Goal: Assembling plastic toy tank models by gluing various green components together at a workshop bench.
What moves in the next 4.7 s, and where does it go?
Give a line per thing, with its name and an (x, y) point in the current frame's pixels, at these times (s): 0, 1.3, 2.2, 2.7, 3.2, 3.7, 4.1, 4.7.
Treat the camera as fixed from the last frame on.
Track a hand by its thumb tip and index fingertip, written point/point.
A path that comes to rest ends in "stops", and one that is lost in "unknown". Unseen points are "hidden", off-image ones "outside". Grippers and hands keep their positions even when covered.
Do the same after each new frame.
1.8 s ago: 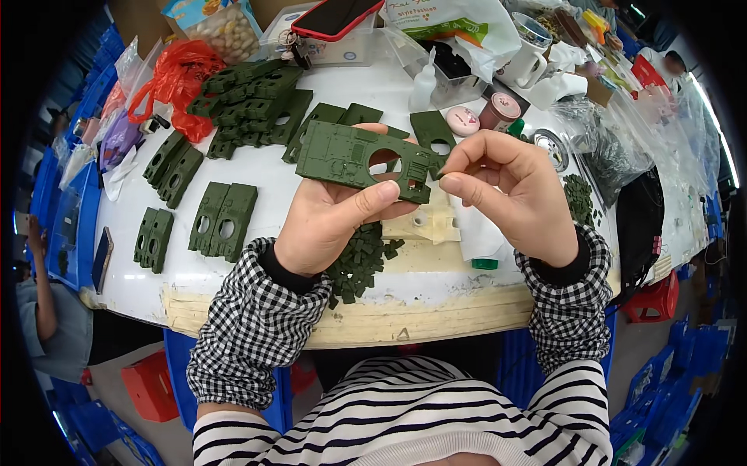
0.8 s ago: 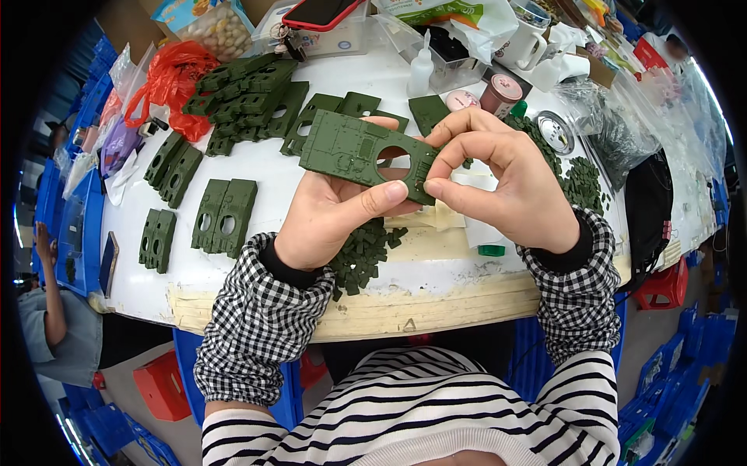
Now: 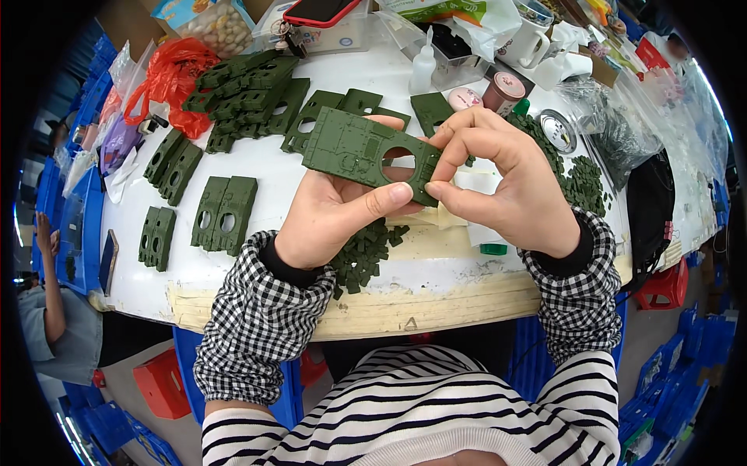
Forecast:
green toy tank hull: (371, 155) (385, 156) (436, 157) (290, 160) (265, 199) (251, 212) (257, 210) (183, 299)
pair of green toy tank hulls: (224, 214) (224, 214) (224, 214) (224, 214) (224, 214) (224, 214) (217, 198) (143, 294)
left hand: (408, 185)/(395, 119) (367, 151)/(417, 124) (407, 177)/(396, 129) (294, 196)/(261, 162) (270, 224)/(246, 216) (212, 210)/(197, 219) (258, 210)/(225, 218) (176, 290)/(161, 297)
right hand: (440, 189)/(452, 181) (470, 143)/(455, 105) (476, 122)/(475, 123) (463, 135)/(451, 110) (450, 150)/(442, 143) (449, 149)/(441, 143) (448, 149)/(437, 139) (446, 137)/(432, 125)

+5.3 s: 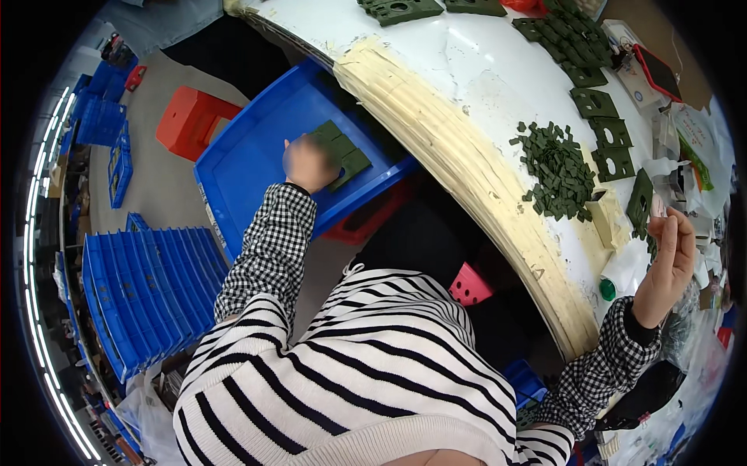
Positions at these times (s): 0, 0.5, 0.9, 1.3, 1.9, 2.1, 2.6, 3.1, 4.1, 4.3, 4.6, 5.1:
green toy tank hull: (353, 167) (369, 171) (369, 171) (369, 171) hidden hidden hidden hidden hidden hidden hidden hidden
pair of green toy tank hulls: (333, 141) (356, 148) (356, 148) (356, 148) hidden hidden hidden hidden hidden hidden hidden hidden
green toy tank hull: (409, 13) (409, 13) (409, 13) (423, 6) (646, 122) (641, 128) (646, 166) (643, 184) (642, 187) (640, 195) (641, 202) (640, 204)
small green plastic hatch piece: hidden hidden hidden hidden hidden hidden (671, 225) (665, 219) (659, 220) (659, 218) (652, 211) (650, 210)
left hand: (334, 174)/(322, 163) (346, 162)/(337, 152) (388, 23)/(379, 4) (408, 23)/(401, 10) (627, 125)/(645, 95) (622, 138)/(635, 104) (619, 171)/(646, 141) (613, 182)/(647, 158) (612, 190)/(649, 168) (608, 192)/(648, 174) (609, 200)/(651, 185) (608, 204)/(649, 187)
right hand: (671, 224)/(666, 209) (663, 222)/(660, 209) (664, 224)/(661, 209) (682, 238)/(679, 236) (645, 253)/(649, 252) (642, 256)/(647, 257) (672, 234)/(672, 227) (668, 231)/(667, 215) (663, 228)/(662, 216) (661, 227)/(661, 218) (653, 222)/(657, 218) (652, 223)/(652, 222)

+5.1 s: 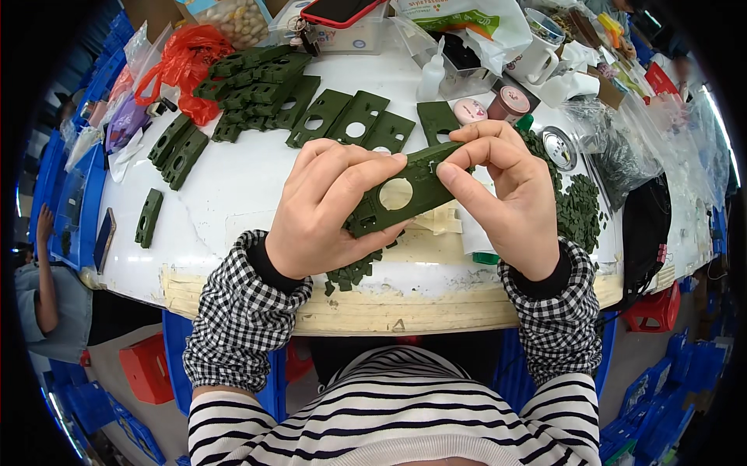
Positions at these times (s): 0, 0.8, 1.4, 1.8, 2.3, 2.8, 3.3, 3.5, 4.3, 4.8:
green toy tank hull: (406, 190) (390, 166) (377, 148) (375, 141) (372, 136) (375, 136) (427, 226) (421, 239) (411, 239) (408, 241)
small green plastic hatch piece: hidden hidden hidden hidden hidden hidden (450, 198) (411, 224) (405, 227) (403, 227)
right hand: (446, 177)/(451, 170) (444, 177)/(455, 173) (434, 193)/(450, 187) (401, 272)/(397, 262) (390, 275)/(385, 262) (379, 269)/(376, 258) (453, 210)/(461, 193) (420, 233)/(424, 223) (416, 239)/(423, 232) (417, 238)/(424, 230)

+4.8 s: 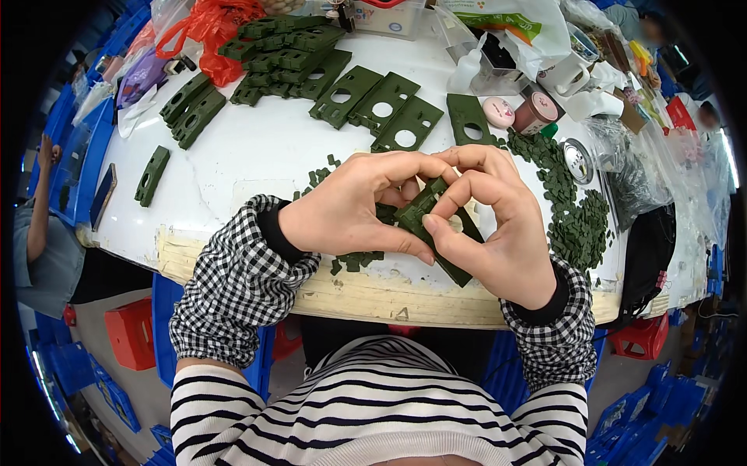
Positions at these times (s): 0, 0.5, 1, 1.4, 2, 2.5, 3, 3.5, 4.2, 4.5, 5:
green toy tank hull: (428, 227) (433, 240) (360, 248) (395, 154) (390, 144) (388, 143) (389, 143) (390, 143) (404, 149) stops
small green plastic hatch piece: hidden hidden hidden hidden hidden hidden hidden hidden (477, 175) (460, 189) (450, 195)
left hand: (421, 261)/(452, 181) (432, 250)/(461, 160) (402, 144)/(435, 160) (414, 197)/(420, 123) (405, 177)/(415, 115) (403, 177)/(414, 113) unknown
right hand: (438, 225)/(446, 219) (454, 206)/(473, 195) (423, 266)/(422, 200) (471, 224)/(506, 169) (547, 235)/(552, 226) (544, 225)/(544, 222) (538, 212)/(543, 212) (551, 204)/(552, 203) (488, 183)/(486, 177) (467, 202)/(468, 198) (460, 206)/(464, 201)

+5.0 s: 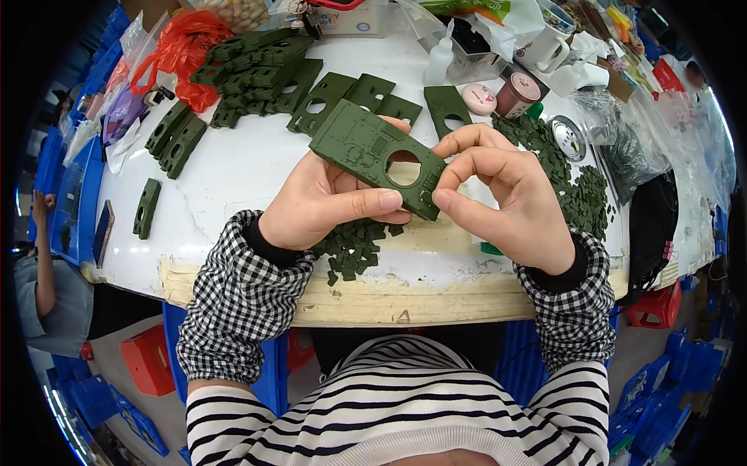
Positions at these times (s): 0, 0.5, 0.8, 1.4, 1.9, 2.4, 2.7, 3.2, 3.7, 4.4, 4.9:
green toy tank hull: (377, 157) (378, 158) (376, 159) (378, 160) (376, 158) (361, 144) (366, 145) (385, 158) (373, 152) (383, 163) (381, 159)
left hand: (401, 196)/(398, 123) (398, 193)/(397, 123) (398, 194)/(397, 123) (399, 197)/(401, 128) (396, 199)/(394, 121) (387, 184)/(383, 96) (389, 186)/(395, 101) (399, 201)/(410, 120) (392, 194)/(404, 116) (401, 208)/(413, 132) (390, 199)/(403, 121)
right hand: (441, 204)/(445, 198) (438, 203)/(445, 197) (438, 203)/(445, 196) (440, 203)/(452, 197) (442, 203)/(453, 194) (435, 210)/(426, 181) (461, 184)/(462, 152) (429, 205)/(438, 138) (440, 213)/(433, 196) (436, 226)/(432, 215) (443, 221)/(439, 196)

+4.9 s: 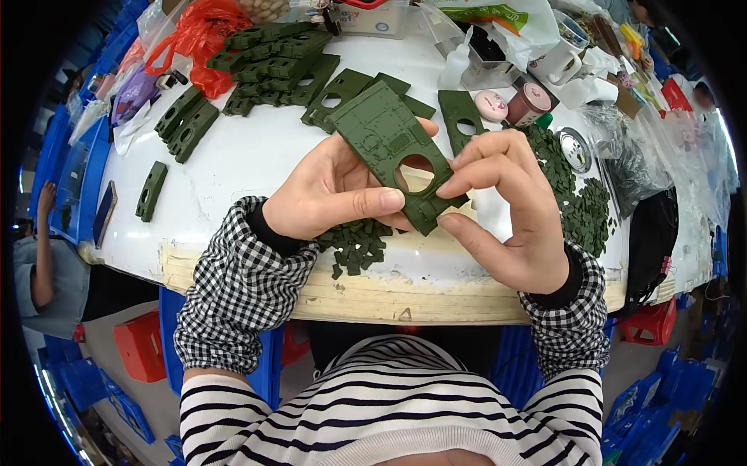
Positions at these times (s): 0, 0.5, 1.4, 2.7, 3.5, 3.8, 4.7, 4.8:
green toy tank hull: (398, 156) (401, 157) (262, 168) (264, 152) stops
green toy tank hull: (151, 191) (151, 191) (151, 191) (151, 191) (403, 136) (420, 160) (427, 178) (427, 179)
left hand: (405, 196)/(419, 121) (413, 196)/(420, 120) (254, 168)/(255, 155) (148, 198)/(124, 177) (387, 165)/(393, 102) (399, 188)/(413, 123) (406, 205)/(425, 142) (406, 207)/(425, 144)
right hand: (453, 221)/(451, 196) (443, 215)/(448, 173) (468, 186)/(469, 167) (487, 154)/(489, 145) (500, 157)/(504, 150) (506, 151)/(511, 144) (491, 160)/(486, 155) (488, 164)/(482, 161)

